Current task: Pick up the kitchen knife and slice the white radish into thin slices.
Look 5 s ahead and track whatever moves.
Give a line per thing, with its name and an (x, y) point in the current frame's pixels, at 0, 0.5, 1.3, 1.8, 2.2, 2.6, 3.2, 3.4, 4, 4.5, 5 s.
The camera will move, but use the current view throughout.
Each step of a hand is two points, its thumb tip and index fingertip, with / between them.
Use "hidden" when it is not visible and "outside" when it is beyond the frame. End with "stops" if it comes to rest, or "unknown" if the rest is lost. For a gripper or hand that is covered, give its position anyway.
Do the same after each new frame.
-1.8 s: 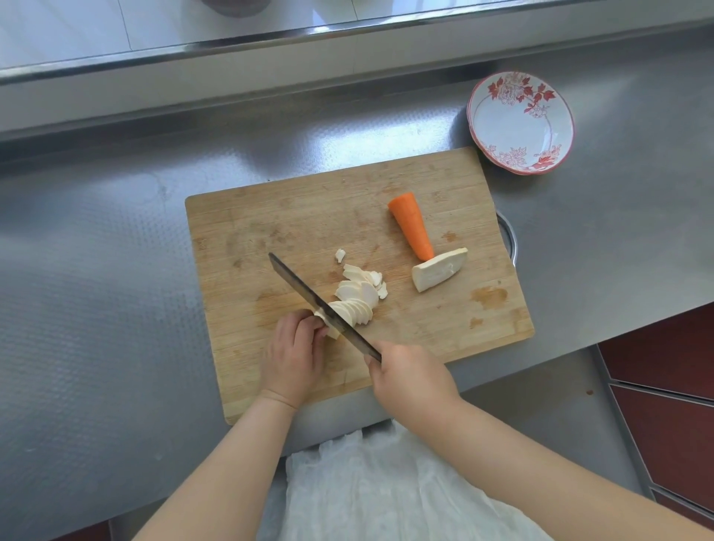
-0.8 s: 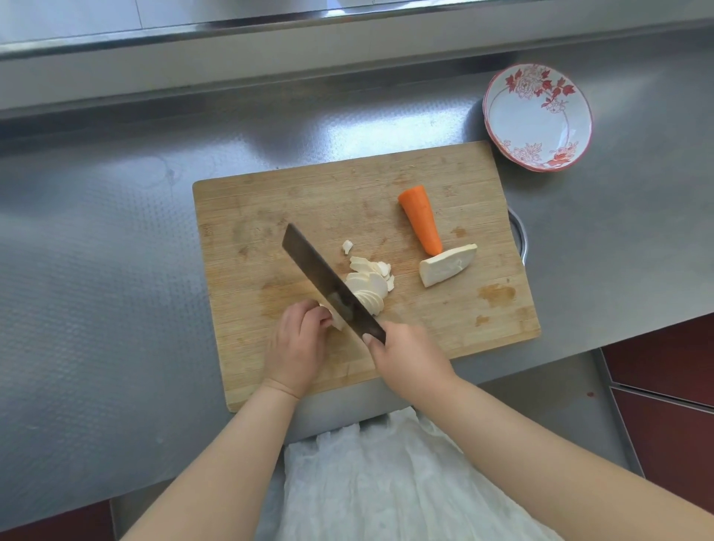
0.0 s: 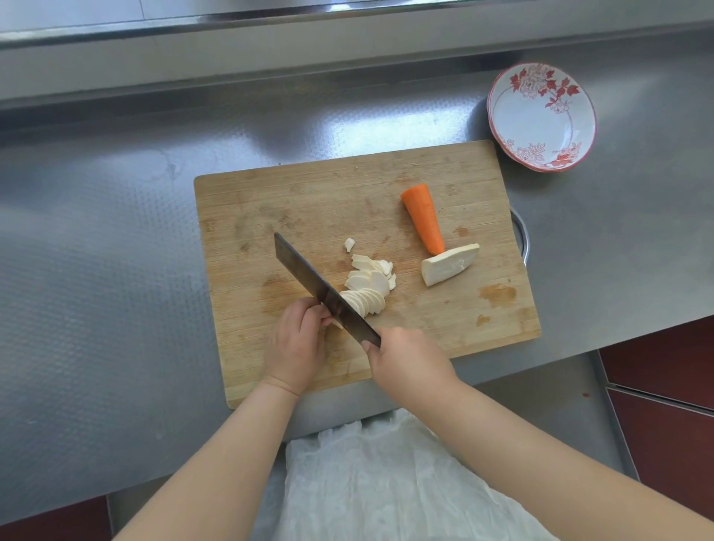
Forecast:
kitchen cleaver: (326, 292) (313, 284) (354, 261) (368, 271) (345, 318) (396, 272) (375, 258) (376, 260) (403, 263) (398, 259) (376, 262)
pile of white radish slices: (367, 287) (367, 287) (367, 287) (367, 287) (375, 291) (409, 249) (413, 244) stops
white radish chunk: (450, 264) (450, 264) (450, 264) (450, 264) (450, 264) (450, 264) (461, 261) (465, 258) (346, 159) (363, 291) (369, 280)
left hand: (323, 313)/(323, 309) (320, 313)/(321, 307) (336, 330)/(326, 311) (314, 289)/(313, 275) (224, 251)/(239, 247) (356, 179)/(361, 177) (453, 242)/(459, 234) (454, 245)/(462, 243) (352, 148)/(350, 135) (369, 307)/(351, 280) (374, 298)/(362, 293)
right hand: (365, 336)/(370, 350) (352, 328)/(356, 338) (386, 313)/(386, 315) (402, 319)/(400, 320) (391, 345)/(394, 348) (434, 296)/(438, 300) (456, 305)/(452, 305) (460, 309)/(455, 309) (445, 302)/(442, 309) (433, 300)/(437, 314) (425, 307)/(422, 312)

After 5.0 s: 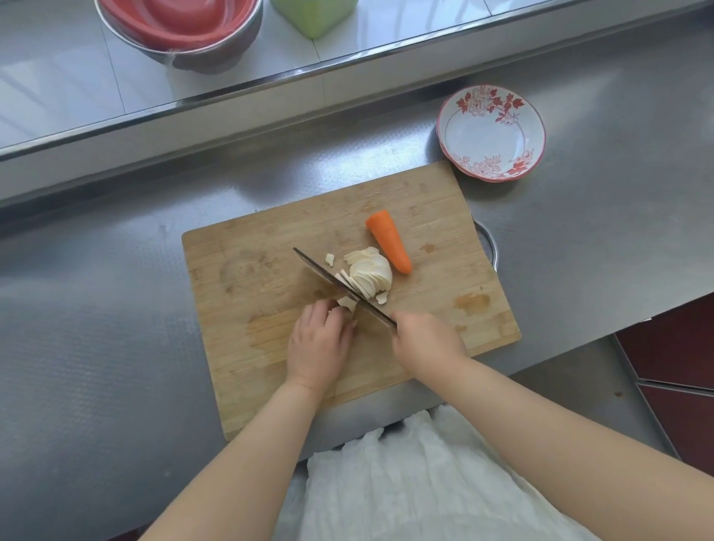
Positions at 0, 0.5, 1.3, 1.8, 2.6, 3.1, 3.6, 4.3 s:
kitchen cleaver: (346, 288) (339, 300) (337, 295) (340, 297) (337, 293) (330, 291) (332, 304) (326, 299)
white radish chunk: (346, 305) (350, 306) (349, 304) (349, 307) (347, 313) (348, 313) (346, 323) (344, 324)
left hand: (349, 321)/(339, 318) (347, 308)/(339, 306) (344, 303)/(338, 309) (341, 306)/(338, 310) (341, 311)/(338, 313) stops
right hand: (396, 324)/(394, 329) (408, 335)/(395, 333) (408, 325)/(394, 327) (402, 329)/(392, 331) (393, 327)/(387, 331) (391, 328)/(383, 327) (402, 338)/(389, 337) (388, 331)/(382, 333)

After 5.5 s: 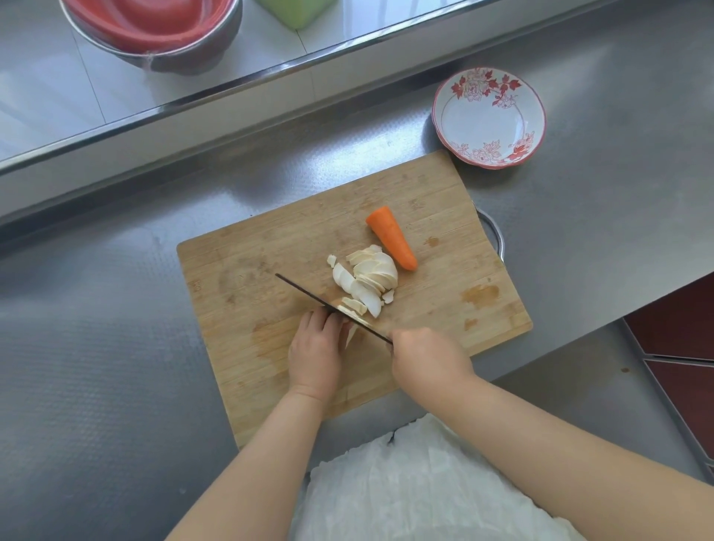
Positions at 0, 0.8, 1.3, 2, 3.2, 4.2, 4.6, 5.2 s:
kitchen cleaver: (335, 309) (329, 309) (326, 310) (344, 285) (326, 319) (318, 312) (333, 292) (321, 316)
left hand: (344, 320)/(337, 320) (342, 325)/(336, 326) (342, 325)/(336, 328) (343, 328)/(338, 333) (338, 330)/(332, 329) (339, 329)/(335, 330) (339, 334)/(336, 336) (335, 333)/(333, 333)
right hand: (407, 344)/(397, 349) (403, 344)/(392, 347) (391, 336)/(386, 337) (382, 325)/(386, 333) (402, 352)/(388, 351) (389, 345)/(379, 347) (374, 331)/(380, 336) (393, 350)/(384, 353)

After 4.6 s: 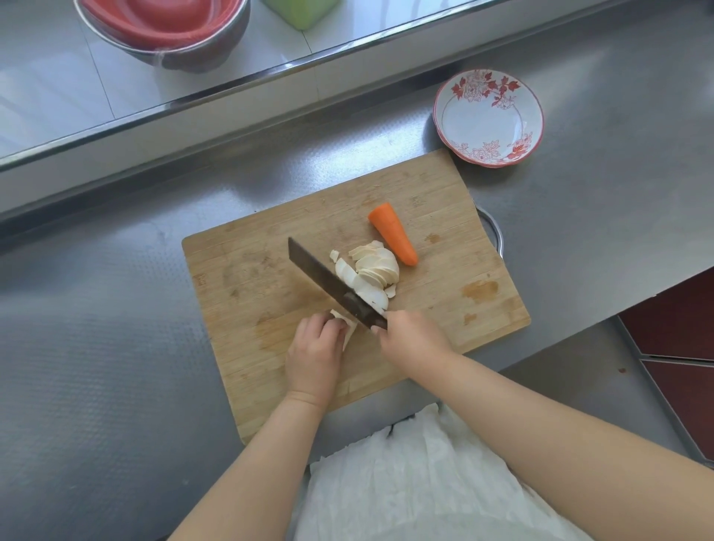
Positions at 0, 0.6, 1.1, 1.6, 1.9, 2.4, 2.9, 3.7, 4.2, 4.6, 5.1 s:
kitchen cleaver: (336, 286) (324, 309) (340, 283) (321, 310) (322, 301) (323, 319) (320, 305) (318, 313) (327, 302) (322, 317) (321, 307)
right hand: (376, 323)/(381, 329) (394, 342)/(385, 345) (374, 322)/(384, 329) (390, 344)/(382, 347) (376, 334)/(377, 335) (389, 345)/(379, 344) (377, 337)/(376, 340) (384, 345)/(378, 349) (373, 333)/(378, 335) (382, 350)/(376, 349) (372, 342)/(375, 346)

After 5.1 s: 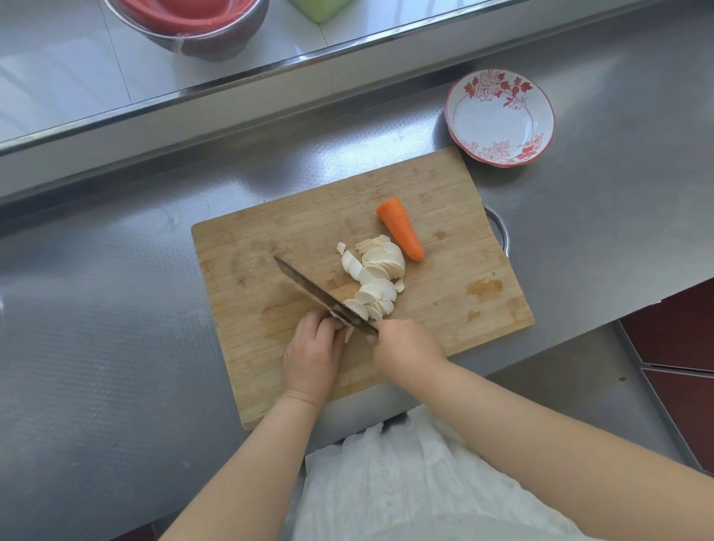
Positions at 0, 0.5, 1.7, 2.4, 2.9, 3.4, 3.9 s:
kitchen cleaver: (327, 298) (326, 306) (322, 311) (342, 288) (324, 313) (327, 299) (321, 313)
right hand: (376, 334)/(378, 338) (387, 345)/(378, 345) (387, 349)/(380, 351) (371, 330)/(379, 337) (383, 350)/(379, 353) (369, 336)/(376, 341) (376, 346)/(371, 345)

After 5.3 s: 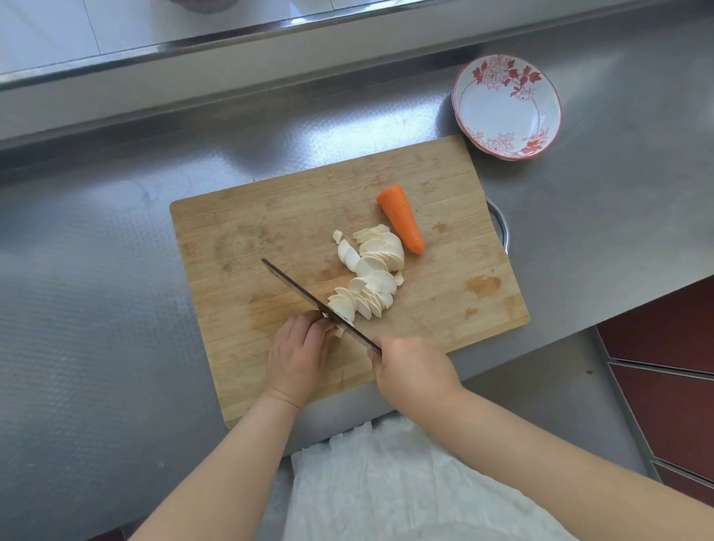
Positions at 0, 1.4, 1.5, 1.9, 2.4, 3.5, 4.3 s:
kitchen cleaver: (321, 306) (316, 303) (315, 300) (325, 303) (325, 307) (303, 275) (357, 281)
left hand: (330, 324)/(325, 319) (319, 324)/(319, 321) (319, 322)/(318, 321) (327, 322)/(320, 320) (323, 321)/(318, 320) (325, 329)/(323, 326) (227, 260)/(238, 254)
right hand: (374, 344)/(372, 351) (371, 349)/(370, 356) (363, 345)/(366, 351) (367, 341)/(375, 353) (372, 343)/(385, 357) (339, 315)/(344, 319) (417, 319)/(419, 308)

